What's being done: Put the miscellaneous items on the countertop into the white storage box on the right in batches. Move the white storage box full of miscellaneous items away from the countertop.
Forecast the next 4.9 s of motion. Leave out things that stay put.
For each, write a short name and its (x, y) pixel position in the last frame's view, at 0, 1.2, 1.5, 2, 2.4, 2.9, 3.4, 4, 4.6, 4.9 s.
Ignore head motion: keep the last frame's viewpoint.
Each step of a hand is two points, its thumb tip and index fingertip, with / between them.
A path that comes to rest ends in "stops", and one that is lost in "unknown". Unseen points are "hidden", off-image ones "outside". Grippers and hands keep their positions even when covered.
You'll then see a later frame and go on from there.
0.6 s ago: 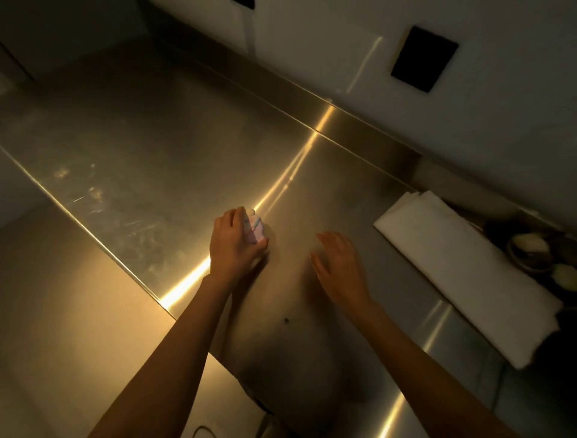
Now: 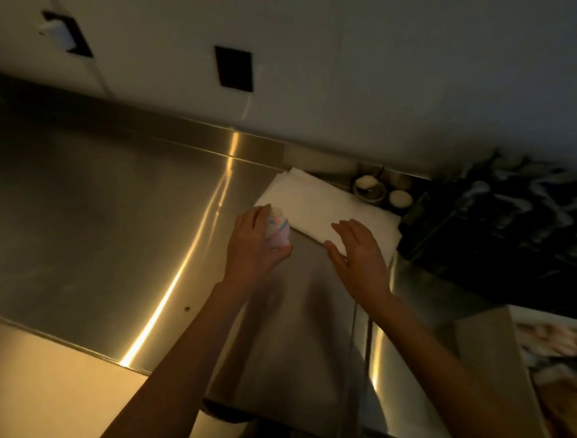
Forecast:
small pastel pink and blue toy: (277, 230) (576, 342) outside outside outside outside outside outside outside outside
white storage box: (527, 372) (527, 372) (527, 372) (527, 372) (527, 372) (527, 372) (537, 377) (534, 376) (538, 381) (562, 397)
left hand: (290, 248)/(269, 209) outside outside outside outside outside/(547, 358) (560, 384)/(532, 334) (563, 389)/(529, 336) (569, 397)/(552, 332) outside
right hand: (328, 245)/(334, 228) outside outside outside outside outside outside outside outside outside

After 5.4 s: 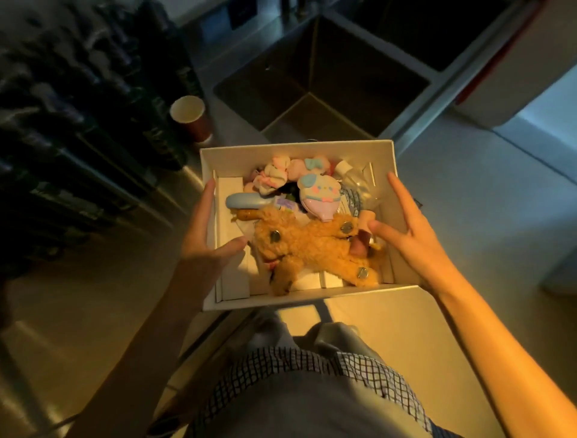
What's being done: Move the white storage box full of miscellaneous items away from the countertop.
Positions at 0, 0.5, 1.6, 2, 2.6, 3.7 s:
small pastel pink and blue toy: (320, 196) outside outside outside outside outside
white storage box: (305, 224) (561, 260) outside outside outside (569, 398)
left hand: (251, 242)/(220, 179) (531, 246)/(523, 175) outside outside outside outside
right hand: (367, 217)/(389, 168) outside outside outside outside (572, 409)/(576, 434)

